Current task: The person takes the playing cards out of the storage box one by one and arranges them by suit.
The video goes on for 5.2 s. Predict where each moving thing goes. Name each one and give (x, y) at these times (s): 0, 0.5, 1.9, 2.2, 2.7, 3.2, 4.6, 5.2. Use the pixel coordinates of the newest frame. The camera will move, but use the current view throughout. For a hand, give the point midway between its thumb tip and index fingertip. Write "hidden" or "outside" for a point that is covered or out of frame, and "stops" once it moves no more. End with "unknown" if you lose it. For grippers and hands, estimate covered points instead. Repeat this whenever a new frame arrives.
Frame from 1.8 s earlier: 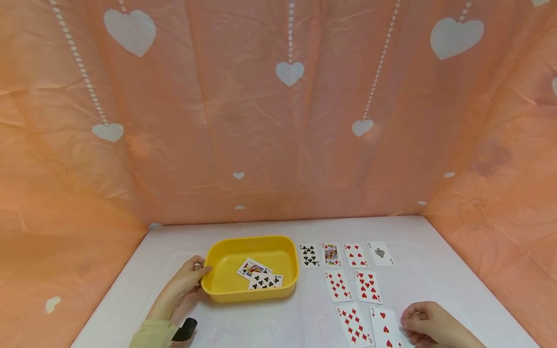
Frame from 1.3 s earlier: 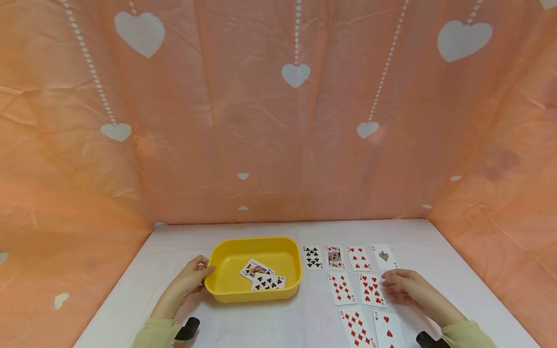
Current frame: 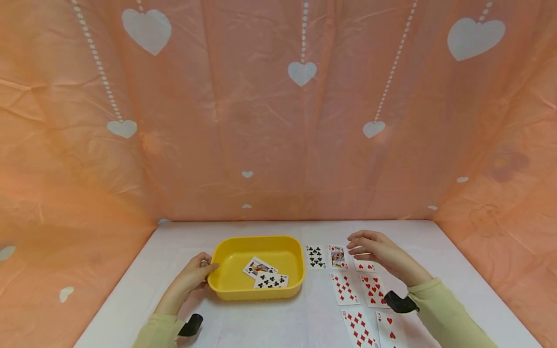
eight of clubs card: (272, 280) (272, 280) (269, 282) (268, 283) (269, 280) (272, 262) (327, 281) (320, 287)
right hand: (348, 241) (289, 230) (263, 271) (265, 276) (268, 275) (274, 256) (329, 271) (323, 278)

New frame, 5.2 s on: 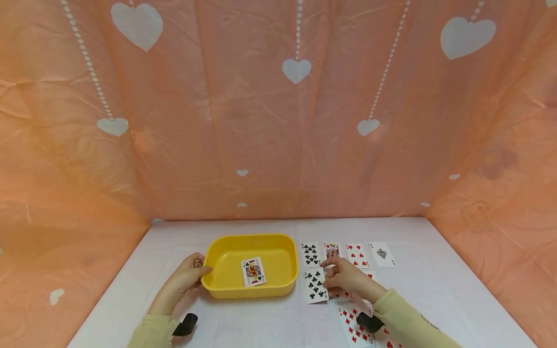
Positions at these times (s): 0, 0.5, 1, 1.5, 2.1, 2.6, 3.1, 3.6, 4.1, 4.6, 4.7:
right hand: (318, 276) (319, 278) (321, 279) (324, 273) (309, 244) (273, 238) (248, 244) (247, 253) (248, 257) (248, 262) (247, 263)

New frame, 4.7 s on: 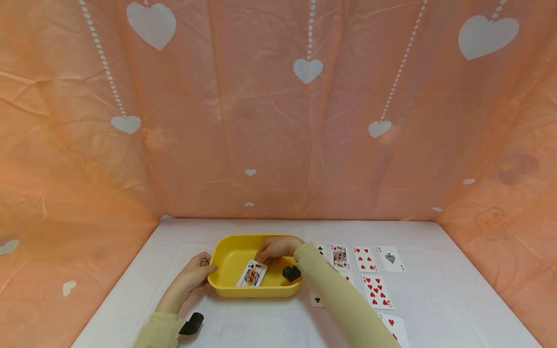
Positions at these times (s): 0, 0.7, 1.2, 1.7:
jack of spades card: (252, 275) (252, 264) (294, 243) hidden
right hand: (254, 263) (256, 257) (292, 231) unknown

